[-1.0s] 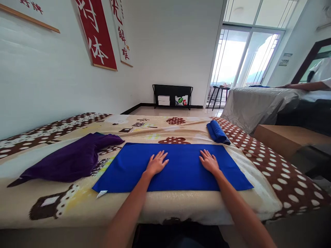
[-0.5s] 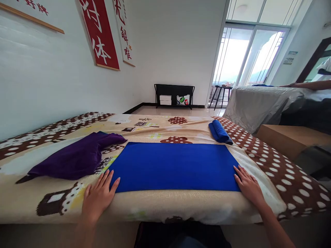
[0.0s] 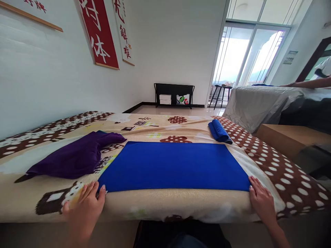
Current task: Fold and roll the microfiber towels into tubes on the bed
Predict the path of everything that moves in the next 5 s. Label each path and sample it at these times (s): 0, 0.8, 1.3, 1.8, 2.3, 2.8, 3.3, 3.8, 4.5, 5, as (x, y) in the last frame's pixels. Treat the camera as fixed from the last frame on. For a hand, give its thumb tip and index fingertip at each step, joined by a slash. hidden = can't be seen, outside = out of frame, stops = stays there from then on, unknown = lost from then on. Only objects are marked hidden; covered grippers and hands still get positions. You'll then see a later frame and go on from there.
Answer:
blue microfiber towel: (176, 165) (174, 166) (175, 164) (182, 159) (206, 130) (189, 127) (185, 111) (183, 125) (180, 123) (182, 117)
left hand: (102, 189)/(99, 179) (181, 149)/(180, 145) (181, 142)/(178, 139) (180, 121)/(178, 120) (163, 81)/(157, 81) (141, 72)/(137, 73) (139, 73)/(135, 68) (144, 87)/(140, 83) (146, 91)/(144, 85) (145, 85)/(142, 85)
right hand: (252, 188)/(249, 177) (182, 192)/(177, 184) (183, 191)/(176, 184) (208, 178)/(203, 172) (281, 104)/(282, 100) (250, 82)/(250, 79) (238, 73)/(239, 71) (226, 86)/(227, 87) (220, 93)/(223, 89) (226, 88)/(227, 89)

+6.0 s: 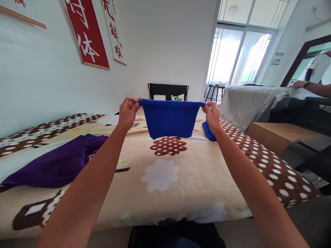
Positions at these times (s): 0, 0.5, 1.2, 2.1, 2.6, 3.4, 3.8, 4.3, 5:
blue microfiber towel: (171, 119) (169, 159) (170, 163) (170, 166) (170, 163) (170, 165) (171, 168) stops
left hand: (142, 103)/(136, 103) (136, 183)/(135, 185) (138, 183)/(131, 192) (133, 194)/(127, 201) (168, 177)/(170, 166) (166, 151)/(165, 146) (169, 147)/(169, 142) (158, 143)/(157, 139) (171, 151)/(170, 146)
right hand: (204, 104)/(205, 106) (203, 176)/(202, 176) (200, 178)/(207, 182) (207, 188)/(212, 190) (171, 179)/(171, 167) (176, 152)/(177, 146) (172, 147)/(170, 142) (181, 143)/(185, 139) (173, 151)/(175, 146)

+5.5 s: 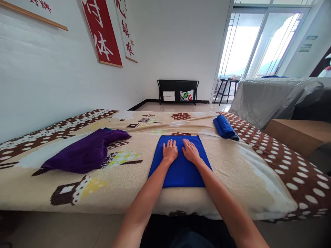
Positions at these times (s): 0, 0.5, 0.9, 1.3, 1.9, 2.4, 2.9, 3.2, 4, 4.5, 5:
left hand: (176, 147)/(175, 141) (178, 151)/(178, 146) (172, 186)/(178, 174) (148, 193)/(155, 180) (145, 186)/(150, 184) (144, 187)/(146, 188) (145, 184)/(149, 184) (150, 184)/(151, 185) (162, 195)/(169, 186) (147, 188)/(149, 184) (145, 188)/(148, 188)
right hand: (184, 148)/(184, 140) (185, 153)/(186, 146) (193, 184)/(186, 174) (217, 188)/(210, 179) (218, 185)/(212, 181) (220, 186)/(218, 188) (218, 183)/(213, 178) (216, 186)/(212, 183) (200, 192)/(194, 182) (217, 185)/(215, 183) (220, 188)/(216, 187)

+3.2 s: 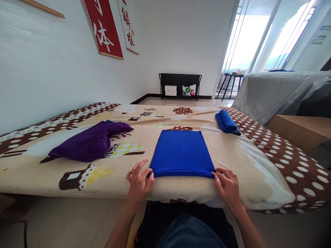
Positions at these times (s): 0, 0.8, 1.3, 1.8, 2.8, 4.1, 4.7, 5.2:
left hand: (152, 174)/(153, 175) (164, 184)/(170, 176) (149, 177)/(151, 174) (147, 177)/(150, 177) (178, 174)/(182, 170) (148, 173)/(154, 172) (144, 176)/(149, 173) (149, 172)/(152, 167)
right hand: (216, 177)/(211, 175) (200, 182)/(195, 173) (217, 176)/(215, 175) (220, 179)/(216, 178) (192, 175)/(187, 172) (218, 176)/(209, 173) (220, 178)/(214, 173) (216, 170)/(213, 168)

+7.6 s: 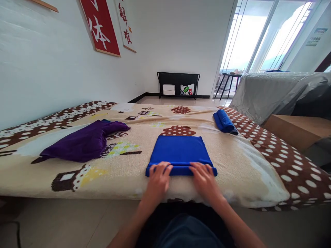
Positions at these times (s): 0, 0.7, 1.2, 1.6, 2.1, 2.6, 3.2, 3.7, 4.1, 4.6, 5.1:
left hand: (167, 173)/(174, 165) (182, 170)/(185, 161) (150, 167)/(153, 158) (148, 175)/(152, 165) (145, 172)/(148, 166) (180, 170)/(182, 162) (175, 163)/(176, 158) (177, 163)/(178, 159) (176, 163)/(178, 162) (177, 162)/(178, 160) (163, 156)/(162, 152)
right hand: (195, 174)/(188, 168) (185, 170)/(181, 162) (209, 169)/(207, 160) (213, 175)/(209, 167) (216, 170)/(212, 171) (186, 170)/(184, 161) (192, 163)/(191, 159) (190, 166)/(191, 161) (189, 164)/(187, 160) (196, 162)/(193, 154) (204, 157)/(205, 149)

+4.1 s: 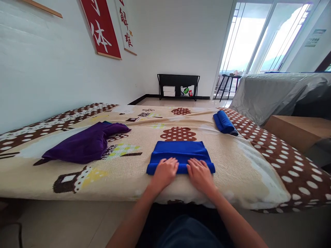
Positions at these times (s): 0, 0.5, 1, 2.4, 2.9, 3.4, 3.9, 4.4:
left hand: (176, 164)/(178, 163) (177, 164)/(178, 161) (163, 158)/(162, 153) (153, 166)/(157, 163) (175, 168)/(180, 161) (162, 159)/(159, 153) (151, 178)/(155, 169) (150, 167)/(155, 165)
right hand: (189, 165)/(187, 161) (196, 163)/(193, 155) (204, 158)/(205, 150) (208, 166)/(203, 158) (187, 167)/(180, 160) (202, 155)/(202, 149) (213, 172)/(207, 163) (209, 164)/(208, 167)

